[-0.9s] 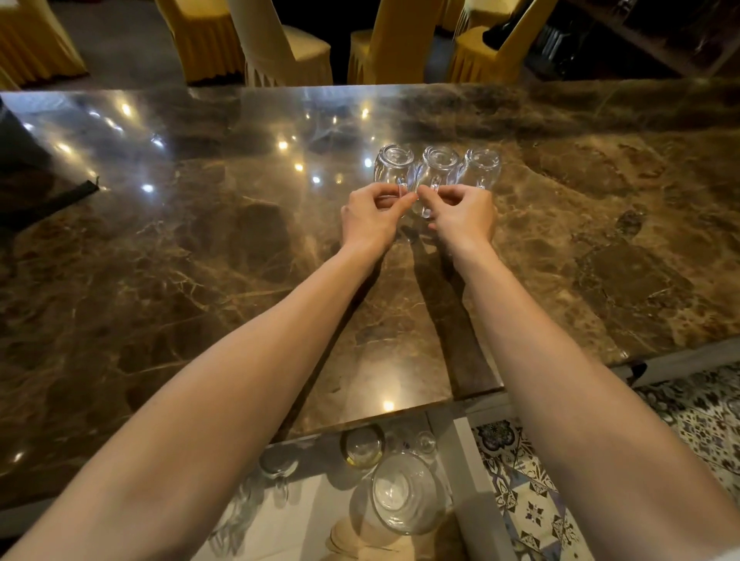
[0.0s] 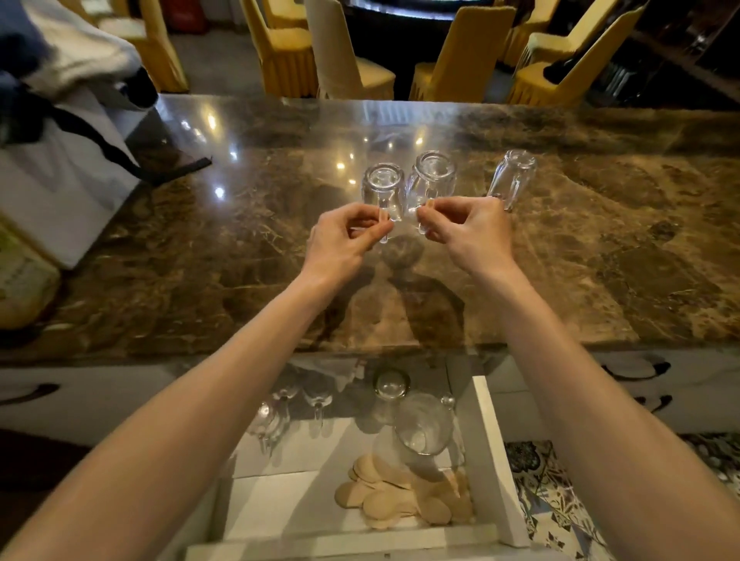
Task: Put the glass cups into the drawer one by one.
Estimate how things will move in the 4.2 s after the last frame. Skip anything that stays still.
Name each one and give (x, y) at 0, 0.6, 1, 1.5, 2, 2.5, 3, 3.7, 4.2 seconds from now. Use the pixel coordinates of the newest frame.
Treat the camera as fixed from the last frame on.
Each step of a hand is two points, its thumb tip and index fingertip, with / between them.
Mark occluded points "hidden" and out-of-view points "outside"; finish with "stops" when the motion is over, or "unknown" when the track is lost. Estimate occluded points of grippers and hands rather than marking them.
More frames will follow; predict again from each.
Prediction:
small clear glass cup with handle: (383, 193) (277, 312) (270, 394) (296, 419) (298, 427) (302, 423) stops
small clear glass cup with handle: (431, 185) (334, 313) (321, 400) (337, 414) (345, 401) (353, 397) stops
left hand: (386, 228)/(384, 218) (273, 374)/(276, 355) (265, 459)/(270, 438) (291, 464)/(289, 456) (289, 467)/(289, 466) (288, 468)/(290, 464) (295, 464)/(297, 461) (303, 462)/(299, 453) (328, 382)/(336, 355)
right hand: (415, 210)/(415, 206) (326, 366)/(322, 353) (314, 454)/(314, 443) (327, 451)/(331, 443) (333, 429)/(336, 424) (343, 424)/(339, 422) (332, 428)/(331, 428) (323, 423)/(329, 424) (356, 391)/(351, 392)

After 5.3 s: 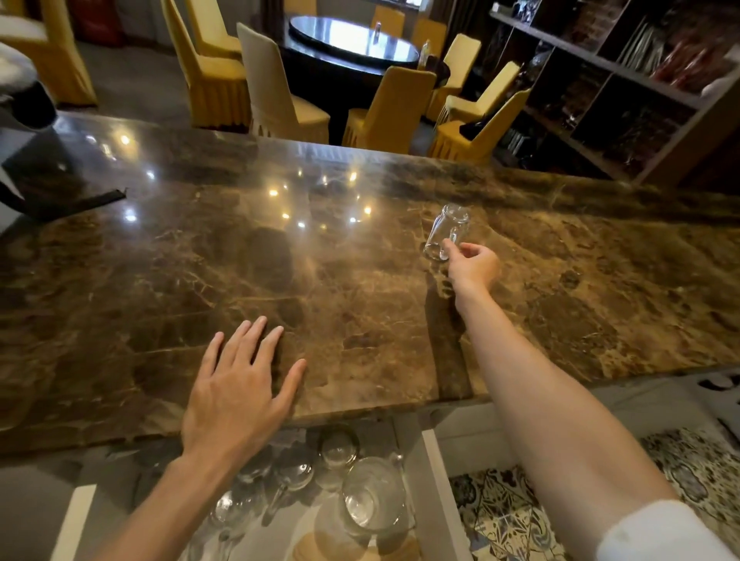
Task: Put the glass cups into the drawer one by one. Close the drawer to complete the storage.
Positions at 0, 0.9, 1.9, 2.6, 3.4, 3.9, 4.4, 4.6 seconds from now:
small clear glass cup with handle: (446, 231) (425, 247) outside outside outside stops
right hand: (444, 239)/(454, 245) (430, 257)/(423, 261) outside outside outside/(236, 552) outside outside outside

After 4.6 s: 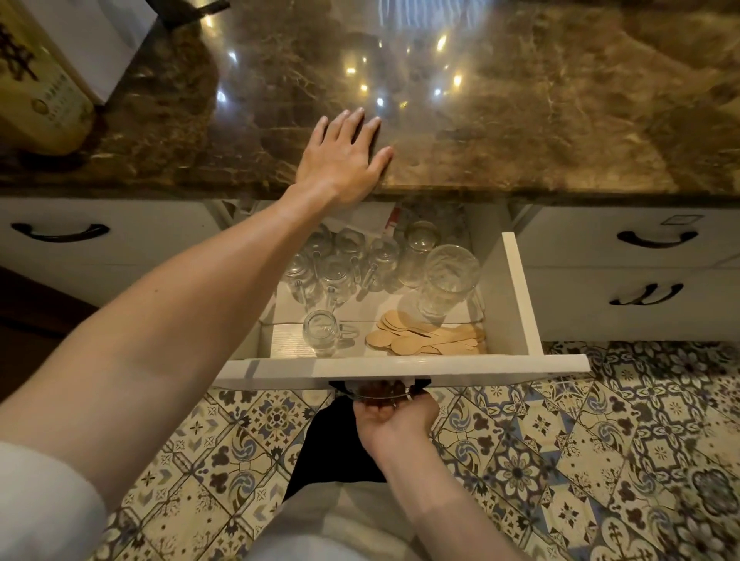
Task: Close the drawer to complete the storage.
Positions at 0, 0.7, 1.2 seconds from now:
white drawer with black handle: (379, 303) (382, 294) (386, 274)
right hand: (404, 384)/(389, 367) (404, 363)/(394, 344) (406, 325)/(390, 306)

